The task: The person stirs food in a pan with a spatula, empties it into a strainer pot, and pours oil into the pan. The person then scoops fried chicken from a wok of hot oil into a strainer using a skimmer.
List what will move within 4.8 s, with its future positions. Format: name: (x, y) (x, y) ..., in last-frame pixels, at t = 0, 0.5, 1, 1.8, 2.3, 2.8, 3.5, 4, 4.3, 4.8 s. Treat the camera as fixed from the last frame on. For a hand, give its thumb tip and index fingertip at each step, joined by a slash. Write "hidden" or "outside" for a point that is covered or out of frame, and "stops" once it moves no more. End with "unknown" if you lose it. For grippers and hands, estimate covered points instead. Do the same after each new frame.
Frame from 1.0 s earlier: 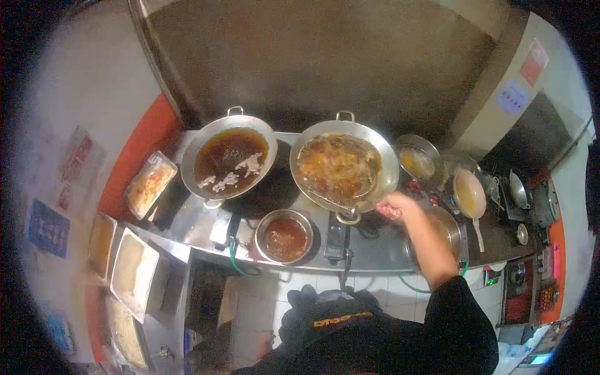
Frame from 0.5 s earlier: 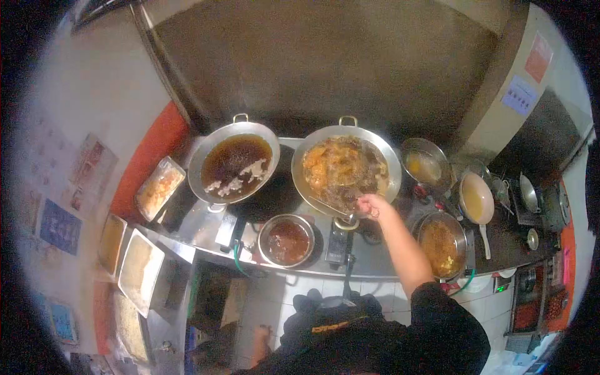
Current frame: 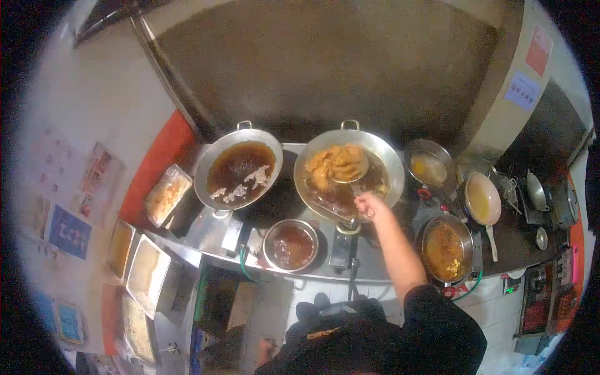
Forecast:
metal mesh skimmer: (348, 172) (354, 176) (363, 183) (348, 181) (365, 194) (443, 260) (461, 254) (459, 258) (457, 264) (385, 165)
large batch of fried chicken: (344, 161) (352, 165) (362, 173) (349, 168) (367, 181) (446, 250) (440, 248) stops
left hand: (275, 336)/(275, 338) (272, 338)/(272, 340) (268, 326)/(269, 327) (265, 323)/(264, 324) (262, 317)/(260, 319) (270, 308)/(268, 310) (271, 303)/(269, 303) (272, 304)/(269, 304) (271, 307)/(269, 307) (270, 312)/(269, 313)
right hand: (357, 195)/(357, 200) (372, 206)/(373, 205) (378, 221)/(380, 221) (364, 225)/(366, 225) (379, 248)/(381, 248) (427, 310)/(427, 310) (453, 305)/(457, 298) (450, 314)/(457, 304) (432, 314)/(431, 315) (394, 226)/(388, 220)

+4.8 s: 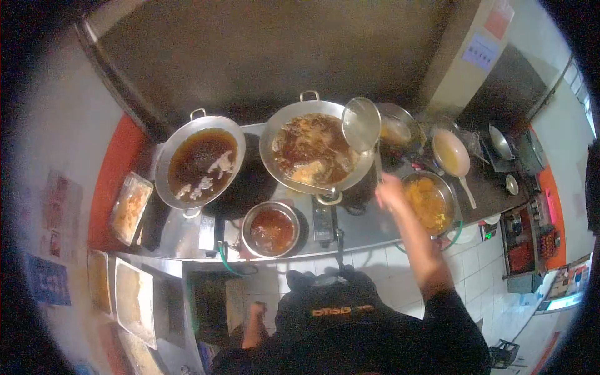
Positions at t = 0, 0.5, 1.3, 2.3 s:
metal mesh skimmer: (362, 128) (317, 152) (315, 135) (329, 143)
left hand: (267, 304)/(265, 305) (270, 321)/(270, 322) (265, 316)/(265, 317) (265, 314)/(263, 313)
right hand: (381, 187)/(374, 182) (337, 174)/(337, 175) (331, 154)/(331, 158) (351, 178)/(351, 180)

